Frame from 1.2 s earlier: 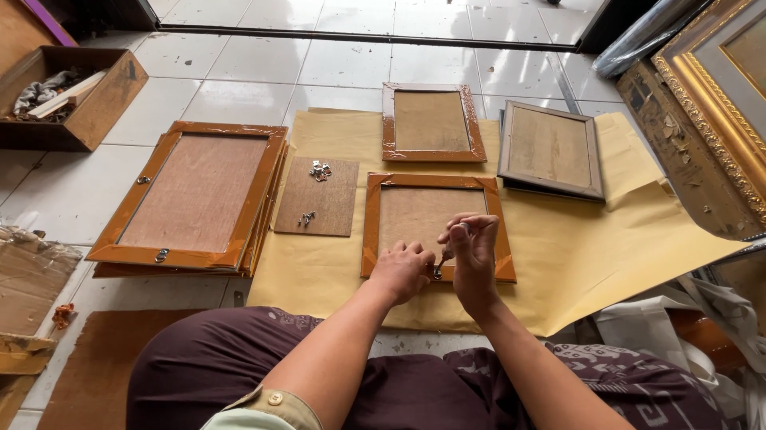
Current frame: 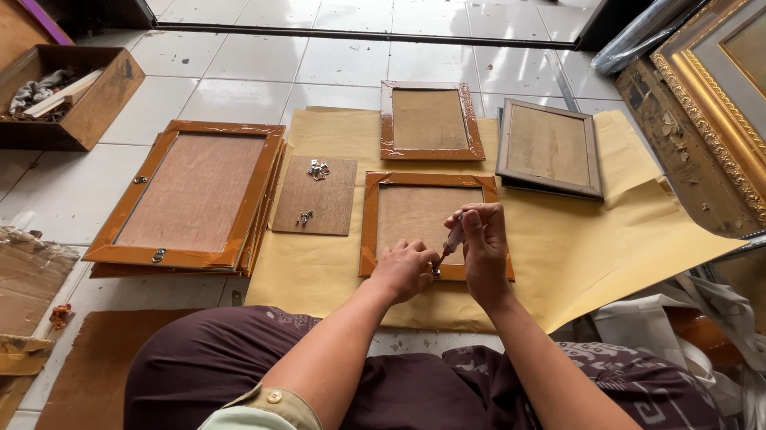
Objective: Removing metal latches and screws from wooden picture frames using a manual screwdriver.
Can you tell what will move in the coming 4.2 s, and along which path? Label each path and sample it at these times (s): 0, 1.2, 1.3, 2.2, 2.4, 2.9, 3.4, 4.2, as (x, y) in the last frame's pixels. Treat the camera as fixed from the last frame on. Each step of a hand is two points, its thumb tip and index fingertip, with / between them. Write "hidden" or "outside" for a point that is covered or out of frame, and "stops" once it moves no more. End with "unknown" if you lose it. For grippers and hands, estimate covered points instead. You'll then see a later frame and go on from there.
right hand: (478, 211)/(467, 214) (486, 214)/(456, 226) (485, 215)/(466, 221) (506, 202)/(476, 215) (492, 204)/(485, 206) (492, 205)/(488, 209) (499, 206)/(487, 209) (439, 254)/(441, 248)

